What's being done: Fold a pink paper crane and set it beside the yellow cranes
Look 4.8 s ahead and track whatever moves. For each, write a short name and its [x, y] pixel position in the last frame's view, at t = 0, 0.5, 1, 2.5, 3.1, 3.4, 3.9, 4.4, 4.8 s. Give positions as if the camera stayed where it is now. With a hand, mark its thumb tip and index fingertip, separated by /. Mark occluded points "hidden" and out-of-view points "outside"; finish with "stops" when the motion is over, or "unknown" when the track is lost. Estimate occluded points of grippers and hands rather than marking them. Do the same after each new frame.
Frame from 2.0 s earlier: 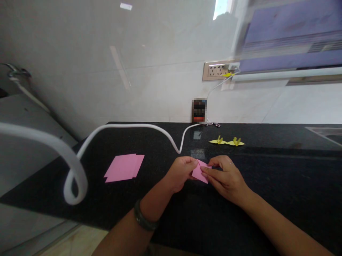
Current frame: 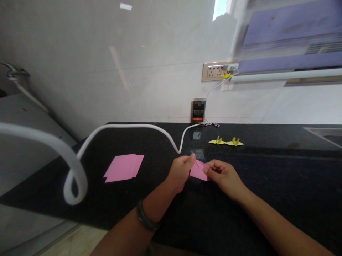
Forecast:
folded pink origami paper: [199, 171] [200, 171] [200, 169] [199, 162] [202, 164] [203, 164] [203, 165] [202, 165] [205, 169]
left hand: [196, 158]/[198, 166] [198, 159]/[200, 169] [200, 163]/[197, 166] [199, 161]/[200, 165] [202, 164]/[206, 168] [205, 164]/[208, 171] [205, 167]/[209, 173] [205, 167]/[207, 175] [206, 171]/[209, 178]
right hand: [205, 170]/[203, 171] [205, 171]/[207, 174] [205, 168]/[208, 174] [209, 172]/[202, 167] [210, 164]/[209, 165] [210, 163]/[209, 165] [209, 164]/[208, 166] [209, 163]/[209, 168] [208, 169]/[209, 174]

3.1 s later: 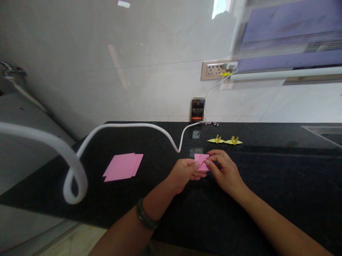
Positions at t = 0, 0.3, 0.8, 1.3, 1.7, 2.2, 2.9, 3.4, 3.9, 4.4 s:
left hand: [201, 162]/[206, 167] [204, 163]/[207, 170] [205, 165]/[208, 171] [205, 166]/[206, 173] [205, 169]/[208, 176] [202, 160]/[204, 170] [206, 170]/[205, 171] [207, 171]/[208, 172] [205, 167]/[206, 172] [203, 166]/[205, 174]
right hand: [209, 162]/[208, 163] [209, 162]/[208, 163] [208, 162]/[207, 164] [208, 161]/[208, 166] [207, 167]/[209, 172] [209, 164]/[209, 169] [208, 164]/[209, 169] [209, 165]/[212, 171] [205, 168]/[204, 170] [207, 165]/[210, 173]

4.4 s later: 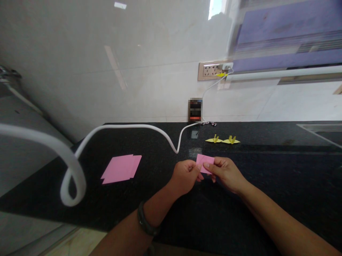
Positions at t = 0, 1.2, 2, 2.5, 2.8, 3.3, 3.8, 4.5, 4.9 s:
folded pink origami paper: [205, 164] [203, 161] [199, 159] [202, 159] stops
left hand: [202, 166]/[203, 174] [196, 159]/[196, 154] [197, 161]/[200, 156] [201, 163]/[204, 157] [201, 161]/[204, 158] [203, 165]/[204, 166] [202, 164]/[204, 165] [205, 166]/[204, 173] [202, 164]/[203, 169]
right hand: [206, 165]/[209, 173] [209, 166]/[206, 158] [207, 169]/[200, 165] [208, 161]/[206, 162] [209, 161]/[206, 162] [207, 162]/[205, 162] [205, 162]/[208, 151] [206, 162]/[207, 170] [207, 161]/[206, 168]

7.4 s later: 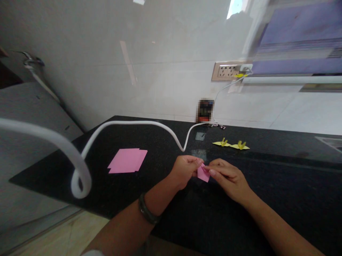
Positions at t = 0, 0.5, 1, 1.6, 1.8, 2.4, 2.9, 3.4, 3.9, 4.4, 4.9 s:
folded pink origami paper: [203, 172] [203, 173] [203, 174] [204, 174] [203, 175] [203, 173] [203, 177] [208, 167] [208, 163] [207, 168] [205, 164]
left hand: [204, 161]/[205, 164] [207, 162]/[206, 164] [206, 163]/[206, 165] [208, 165]/[207, 168] [209, 167]/[205, 169] [207, 165]/[206, 168] [207, 166]/[205, 169] [203, 162]/[202, 165] [206, 166]/[204, 168] [206, 165]/[206, 167] [211, 171]/[210, 170]
right hand: [212, 172]/[204, 171] [209, 171]/[209, 174] [208, 171]/[210, 175] [208, 172]/[211, 176] [207, 172]/[210, 177] [209, 171]/[211, 175] [205, 171]/[208, 178] [212, 162]/[210, 167] [212, 164]/[209, 160] [209, 168]/[209, 175] [210, 164]/[212, 173]

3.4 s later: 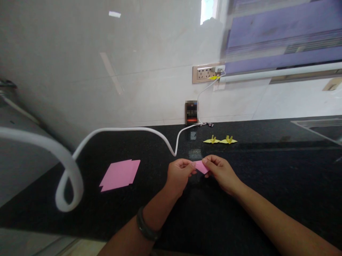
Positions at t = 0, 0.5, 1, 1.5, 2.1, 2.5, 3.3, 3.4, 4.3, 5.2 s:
folded pink origami paper: [200, 166] [200, 163] [200, 168] [198, 164] [198, 168] [199, 170] stops
left hand: [196, 163]/[195, 165] [199, 166]/[197, 169] [198, 165]/[200, 167] [204, 170]/[203, 169] [196, 165]/[200, 167] [197, 166]/[199, 166] [193, 167]/[192, 167] [193, 167]/[192, 167] [194, 167]/[197, 167] [196, 166]/[197, 169]
right hand: [204, 161]/[203, 167] [204, 163]/[201, 160] [202, 168]/[203, 174] [202, 163]/[206, 172] [201, 166]/[203, 173] [202, 167]/[202, 170] [198, 167]/[197, 166] [199, 167]/[197, 167] [199, 169]/[197, 167] [199, 168]/[199, 172]

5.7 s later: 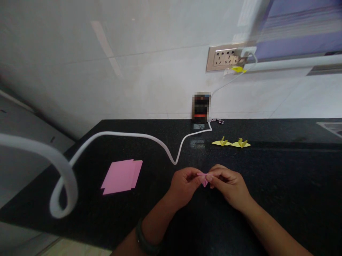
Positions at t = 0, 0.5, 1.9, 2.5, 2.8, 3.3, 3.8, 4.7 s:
left hand: [203, 177]/[205, 178] [203, 179]/[205, 184] [198, 176]/[204, 181] [199, 175]/[200, 179] [198, 171]/[199, 175] [200, 171]/[201, 167] [201, 174]/[201, 174] [202, 173]/[202, 172]
right hand: [209, 178]/[207, 180] [208, 181]/[206, 185] [209, 178]/[210, 184] [207, 177]/[203, 183] [206, 182]/[201, 175] [201, 181]/[198, 176] [206, 174]/[207, 176] [208, 174]/[205, 175]

